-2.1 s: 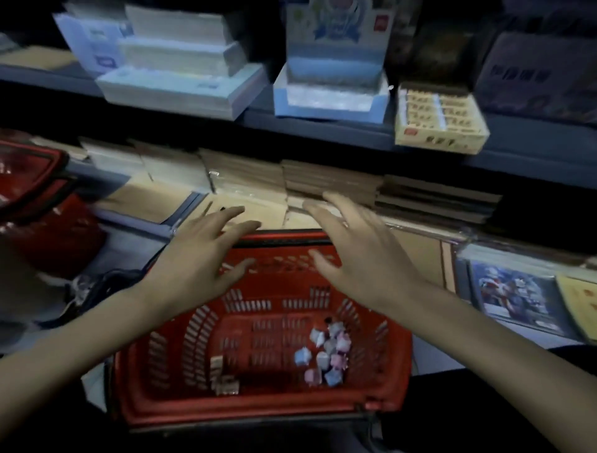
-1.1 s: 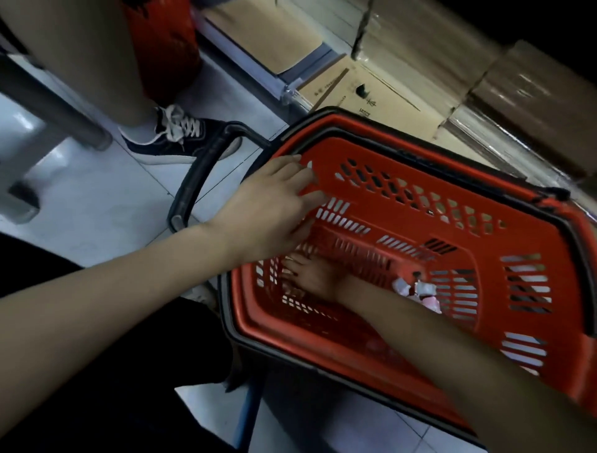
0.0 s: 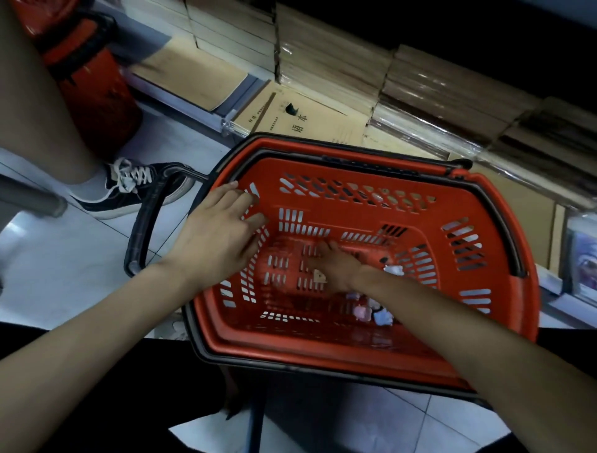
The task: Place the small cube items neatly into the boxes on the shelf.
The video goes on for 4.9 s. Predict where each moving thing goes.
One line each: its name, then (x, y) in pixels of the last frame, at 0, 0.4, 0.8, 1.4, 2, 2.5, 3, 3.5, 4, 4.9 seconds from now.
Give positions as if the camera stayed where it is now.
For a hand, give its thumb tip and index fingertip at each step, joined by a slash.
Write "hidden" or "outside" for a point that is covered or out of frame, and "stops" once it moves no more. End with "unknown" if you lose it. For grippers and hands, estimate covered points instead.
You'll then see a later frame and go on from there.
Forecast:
small eraser in tan sleeve: (319, 276) (336, 248) (351, 238) (366, 221) (446, 183) outside outside outside outside outside
small eraser in tan sleeve: hidden hidden (358, 241) (342, 221) (392, 182) outside hidden hidden hidden hidden
small eraser in tan sleeve: hidden hidden (351, 248) (339, 233) (388, 210) outside hidden hidden hidden hidden
left hand: (257, 233)/(259, 217) (299, 216)/(300, 202) (344, 185)/(383, 215) (348, 177)/(386, 207) (428, 144)/(443, 176) outside outside outside outside outside
right hand: (328, 287)/(307, 261) (344, 265)/(328, 234) (349, 266)/(336, 224) (351, 242)/(348, 208) (453, 165)/(443, 185) outside outside outside outside outside

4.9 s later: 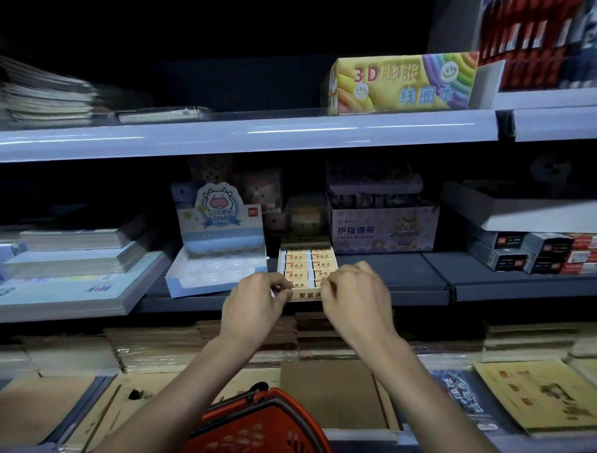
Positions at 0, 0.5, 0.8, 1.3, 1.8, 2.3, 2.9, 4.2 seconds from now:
small eraser in tan sleeve: hidden hidden (274, 281) (300, 268) (311, 255) (297, 253) (292, 252) hidden
small eraser in tan sleeve: hidden hidden (268, 299) hidden hidden hidden hidden (318, 251)
left hand: (288, 285)/(290, 284) (286, 259)/(287, 275) (260, 248)/(293, 269) (282, 240)/(300, 272) (288, 290)/(292, 283) (284, 291)/(288, 288) (286, 288)/(288, 285) (286, 246)/(296, 251)
right hand: (326, 277)/(329, 286) (328, 286)/(326, 273) (321, 268)/(315, 259) (311, 260)/(305, 268) (319, 254)/(318, 251) (307, 253)/(301, 248) (299, 249)/(298, 250) (314, 263)/(315, 243)

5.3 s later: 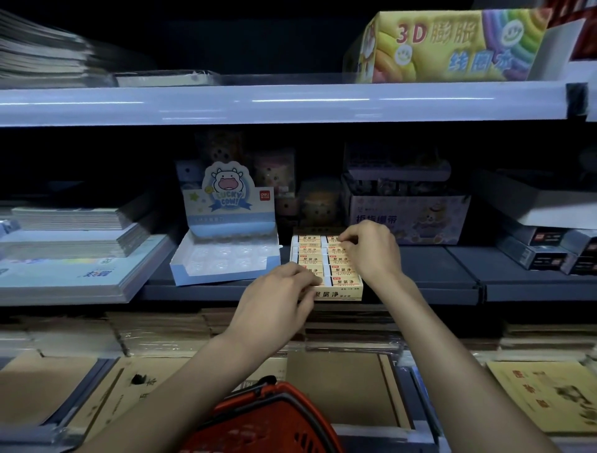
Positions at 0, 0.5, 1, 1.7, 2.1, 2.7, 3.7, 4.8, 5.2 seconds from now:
left hand: (315, 285)/(321, 275) (313, 286)/(320, 275) (311, 286)/(319, 276) (314, 275)/(317, 268) (304, 280)/(310, 268) (302, 296)/(310, 263) (299, 304)/(306, 272) stops
right hand: (344, 240)/(339, 237) (344, 253)/(331, 251) (339, 256)/(322, 249) (355, 280)/(347, 270) (355, 280)/(344, 273) (335, 258)/(335, 239) (351, 234)/(352, 233) (315, 244)/(304, 234) (312, 243)/(304, 235)

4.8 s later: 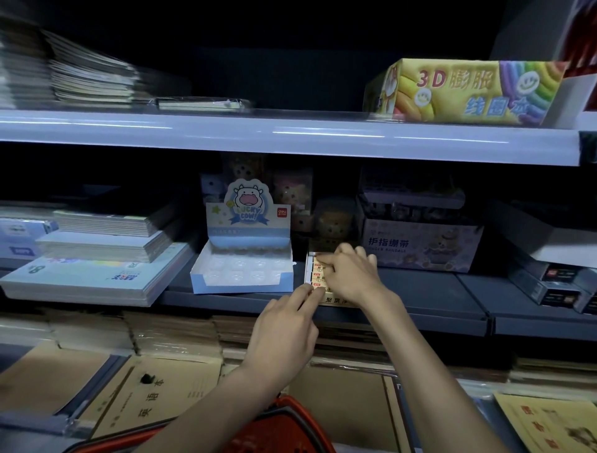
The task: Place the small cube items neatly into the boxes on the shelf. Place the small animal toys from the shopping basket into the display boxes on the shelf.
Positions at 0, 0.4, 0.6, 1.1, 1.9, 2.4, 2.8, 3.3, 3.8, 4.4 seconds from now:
left hand: (309, 323)/(319, 291) (308, 325)/(319, 293) (308, 324)/(319, 294) (309, 319)/(321, 285) outside/(228, 377) outside outside outside outside outside
right hand: (327, 263)/(317, 252) (325, 262)/(317, 253) (341, 267)/(338, 260) (336, 268)/(335, 261) outside/(276, 375) outside outside outside outside outside

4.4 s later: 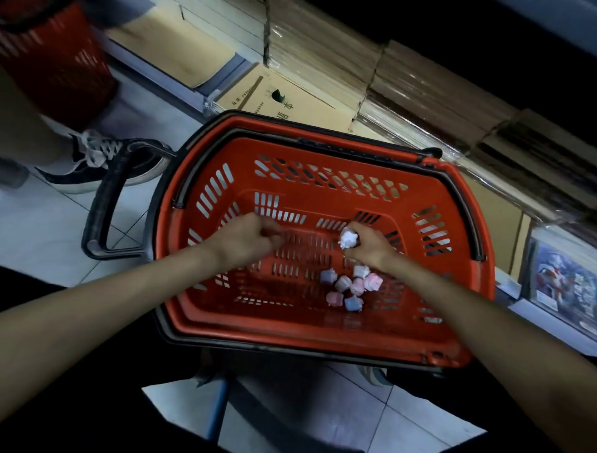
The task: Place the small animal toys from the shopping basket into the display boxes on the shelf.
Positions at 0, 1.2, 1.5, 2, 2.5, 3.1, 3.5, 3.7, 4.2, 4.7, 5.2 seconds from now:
small white cow toy: (343, 283) (343, 283) (343, 283) (343, 283) (343, 283) (355, 247) (368, 207) (415, 162) outside outside outside
small white cow toy: (361, 271) hidden hidden (327, 216) (302, 224) (290, 223) (306, 190) (316, 171) (396, 84) (430, 17) (452, 15)
small white cow toy: hidden (289, 230) (297, 227) (319, 233) (318, 234) (300, 239) (307, 206) (313, 184) hidden hidden hidden
small white cow toy: (348, 239) (271, 250) (287, 250) (314, 262) (297, 252) (282, 247) (299, 223) (314, 211) (428, 133) (485, 61) hidden
left hand: (282, 237)/(287, 239) (294, 208)/(288, 233) (290, 208)/(304, 228) (342, 199)/(341, 234) (322, 222)/(316, 232) (306, 207)/(305, 220) (321, 171)/(316, 197) (359, 158)/(349, 184) outside/(544, 64) outside outside
right hand: (347, 253)/(345, 234) (345, 287)/(346, 281) (351, 282)/(354, 273) (325, 236)/(330, 216) (367, 244)/(357, 241) (358, 269)/(359, 262) (363, 225)/(369, 199) (402, 189)/(405, 151) outside outside outside

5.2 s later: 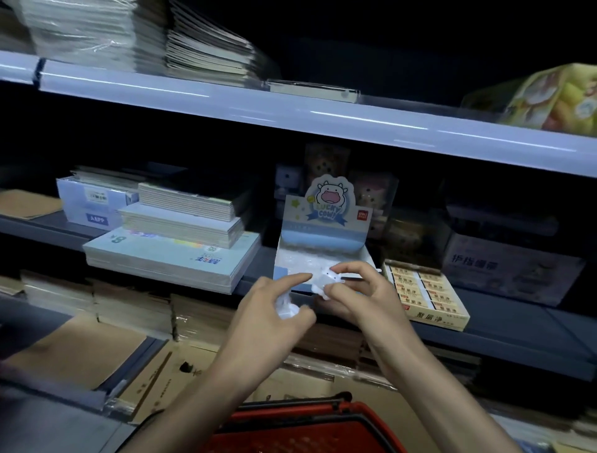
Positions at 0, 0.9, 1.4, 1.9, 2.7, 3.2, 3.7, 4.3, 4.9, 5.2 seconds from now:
small white cow toy: (326, 282) (295, 241) stops
small white cow toy: (285, 307) hidden hidden (287, 269) (302, 260) (323, 263) (315, 244) stops
small white cow toy: hidden hidden hidden hidden (289, 282) hidden hidden hidden (292, 261) (299, 266)
small white cow toy: hidden hidden hidden (285, 311) (286, 310) (295, 318) hidden hidden (278, 290) (283, 298)
left hand: (308, 306)/(316, 273) (295, 301)/(301, 265) (298, 295)/(301, 261) (281, 251)/(306, 275) (295, 253)/(314, 274) (297, 267)/(314, 272) (291, 288)/(300, 261) (287, 285)/(300, 260) (292, 240)/(310, 254) (303, 240)/(317, 259)
right hand: (323, 289)/(328, 273) (300, 245)/(293, 232) (314, 242)/(294, 234) (284, 281)/(278, 252) (300, 270)/(292, 244) (327, 267)/(330, 248) (325, 247)/(313, 241) (329, 249)/(307, 232) (322, 251)/(312, 236) (288, 278)/(294, 253)

